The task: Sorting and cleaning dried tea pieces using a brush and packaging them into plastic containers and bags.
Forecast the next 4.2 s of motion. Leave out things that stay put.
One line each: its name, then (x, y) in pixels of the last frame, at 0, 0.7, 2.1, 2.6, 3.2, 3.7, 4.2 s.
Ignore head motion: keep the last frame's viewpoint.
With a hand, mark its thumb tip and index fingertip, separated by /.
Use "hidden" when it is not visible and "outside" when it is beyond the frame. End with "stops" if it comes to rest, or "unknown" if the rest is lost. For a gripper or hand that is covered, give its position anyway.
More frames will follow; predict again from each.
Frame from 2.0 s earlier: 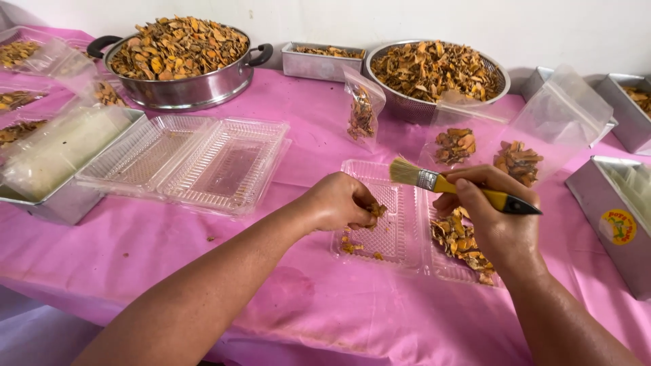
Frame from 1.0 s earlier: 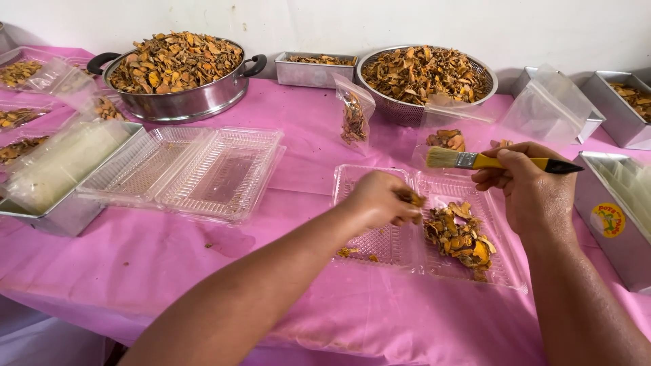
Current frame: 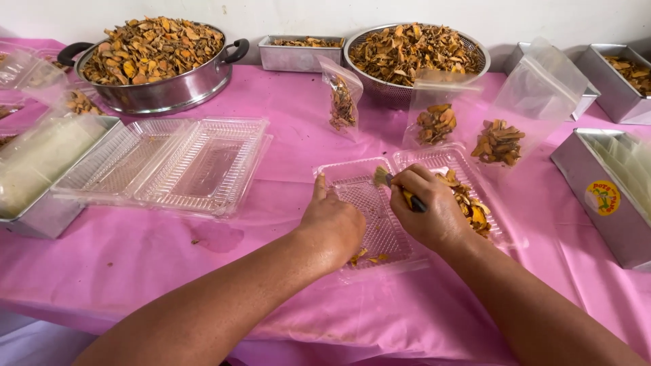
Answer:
yellow-handled paintbrush: (405, 192) (396, 194) (398, 193) (447, 166) (494, 143) (489, 145) (458, 162)
left hand: (343, 232)/(341, 236) (368, 241)/(388, 250) (348, 258)/(365, 264) (368, 212)/(377, 205) (386, 174)/(392, 164) (444, 205)/(453, 197) (338, 261)/(359, 260)
right hand: (390, 190)/(389, 186) (391, 194)/(390, 195) (390, 191)/(386, 191) (444, 158)/(433, 159) (494, 135)/(486, 138) (491, 138)/(483, 142) (457, 154)/(443, 156)

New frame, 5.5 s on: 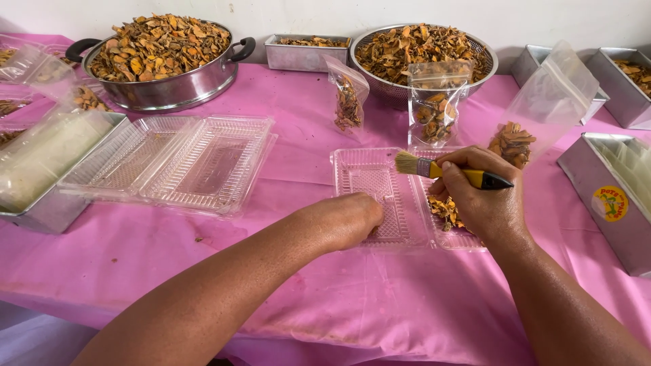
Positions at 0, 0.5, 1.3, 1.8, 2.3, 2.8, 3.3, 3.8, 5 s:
yellow-handled paintbrush: (450, 172) (447, 171) (447, 176) (516, 137) (492, 146) (484, 151) (471, 162) (518, 139) (527, 250)
small clear clamshell container: (419, 200) (419, 200) (419, 200) (419, 200) (419, 200) (428, 205) (408, 211) stops
left hand: (358, 230)/(359, 240) (369, 225)/(365, 240) (377, 169)/(377, 164) (440, 186)/(460, 189) (370, 249)/(385, 250) (386, 250)/(395, 258) (398, 162)/(397, 158) (449, 221)/(446, 224) (502, 333)/(510, 296)
right hand: (444, 164)/(434, 164) (442, 163)/(432, 165) (446, 168)/(437, 169) (518, 126)/(515, 130) (495, 136)/(488, 141) (484, 141)/(479, 150) (467, 152)/(458, 153) (517, 129)/(510, 125) outside

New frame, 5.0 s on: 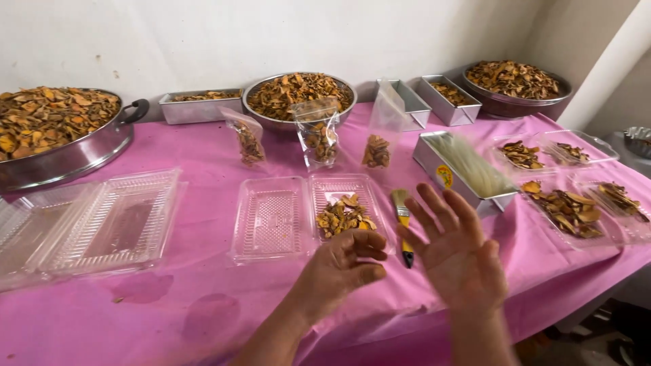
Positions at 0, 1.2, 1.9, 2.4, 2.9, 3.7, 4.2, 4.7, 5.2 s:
clear zip bag: hidden hidden hidden hidden (434, 116) (248, 148) (270, 171) (289, 180) (272, 188)
left hand: (379, 271)/(383, 247) (351, 259)/(334, 257) (376, 300)/(353, 311) (260, 195)/(256, 180) (270, 161)/(267, 136) (262, 156)/(270, 137) (315, 206)/(280, 129) (318, 218)/(285, 139) (317, 226)/(282, 143)
right hand: (492, 239)/(447, 192) (397, 255)/(369, 217) (460, 194)/(456, 188) (494, 156)/(501, 154) (436, 164)/(440, 130) (287, 233)/(268, 181) (290, 186)/(281, 180) (304, 182)/(291, 181) (311, 180)/(297, 170)

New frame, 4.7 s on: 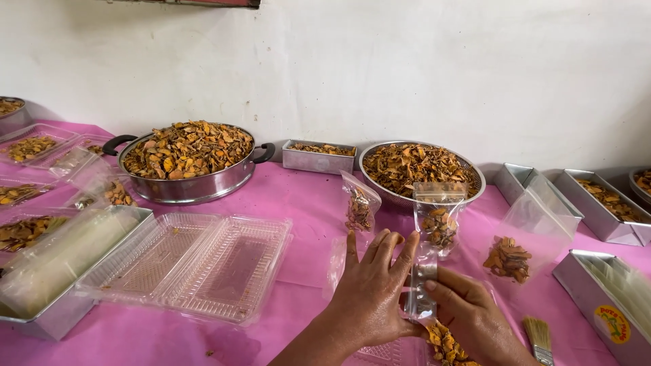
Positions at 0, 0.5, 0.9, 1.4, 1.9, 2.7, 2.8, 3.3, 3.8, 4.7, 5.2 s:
clear zip bag: (407, 277) (383, 277) (385, 290) (371, 293) (374, 288) (383, 300) (383, 301) (378, 262) (369, 285) (411, 279) (370, 291)
left hand: (435, 337)/(416, 231) (427, 342)/(411, 235) (435, 347)/(428, 263) (422, 342)/(411, 250) (429, 333)/(415, 257) (442, 334)/(413, 252) (441, 335)/(415, 252) (372, 248)/(375, 201) (430, 333)/(402, 231) (446, 309)/(414, 239) (430, 320)/(399, 235)
right hand: (425, 284)/(406, 276) (432, 282)/(415, 264) (415, 292)/(405, 286) (458, 353)/(435, 316) (445, 307)/(434, 288) (425, 298)/(425, 281) (426, 300)/(422, 279) (425, 357)/(411, 324) (443, 300)/(432, 297) (468, 279)/(456, 269) (435, 318)/(430, 315)

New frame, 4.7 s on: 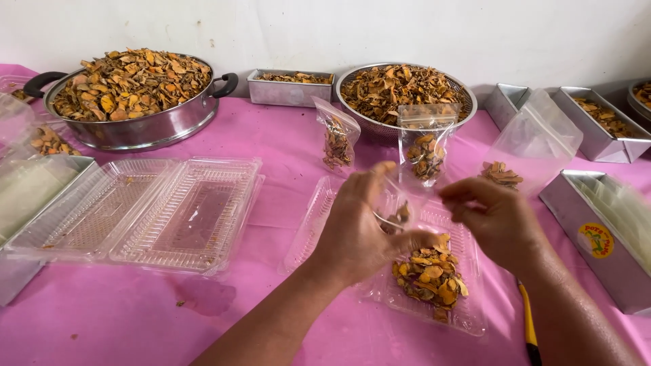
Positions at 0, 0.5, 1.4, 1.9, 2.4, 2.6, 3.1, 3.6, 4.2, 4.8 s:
clear zip bag: (393, 211) (349, 228) (357, 243) (386, 205) (388, 205) (391, 207) (390, 217) (374, 197) (346, 211) (354, 228)
left hand: (431, 240)/(396, 166) (414, 252)/(380, 165) (421, 263)/(389, 189) (424, 230)/(390, 163) (402, 215)/(381, 160) (398, 211)/(374, 156) (394, 221)/(365, 142) (392, 187)/(352, 133) (384, 239)/(370, 163) (389, 255)/(391, 181)
right hand: (455, 208)/(442, 198) (419, 249)/(414, 246) (411, 226)/(412, 207) (460, 196)/(455, 179) (377, 275)/(396, 183) (395, 286)/(396, 186) (393, 259)/(388, 192) (432, 217)/(415, 169) (413, 271)/(391, 256) (418, 216)/(421, 191)

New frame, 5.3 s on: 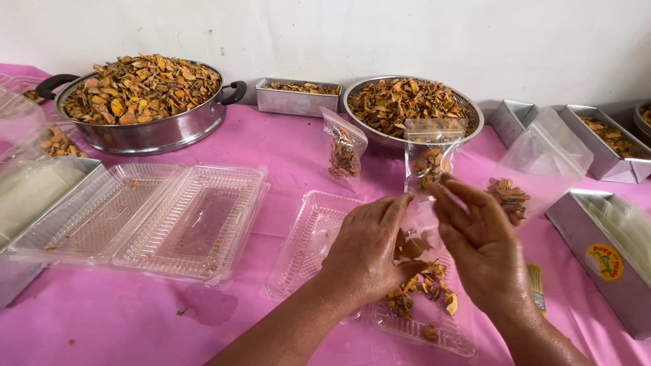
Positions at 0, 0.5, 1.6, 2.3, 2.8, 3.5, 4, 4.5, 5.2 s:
clear zip bag: (405, 238) (370, 196) (377, 199) (401, 231) (359, 201) (364, 218) (367, 222) (367, 235) (373, 201)
left hand: (431, 271)/(412, 195) (406, 213)/(357, 142) (403, 225)/(367, 145) (424, 264)/(405, 188) (348, 171)/(339, 135) (404, 254)/(394, 173) (396, 257)/(391, 179) (408, 271)/(403, 193) (400, 214)/(355, 138)
right hand: (442, 230)/(448, 190) (409, 297)/(391, 263) (417, 255)/(407, 244) (449, 225)/(445, 208) (402, 307)/(376, 274) (411, 310)/(387, 296) (410, 279)/(405, 277) (428, 237)/(421, 217) (428, 252)/(419, 240)

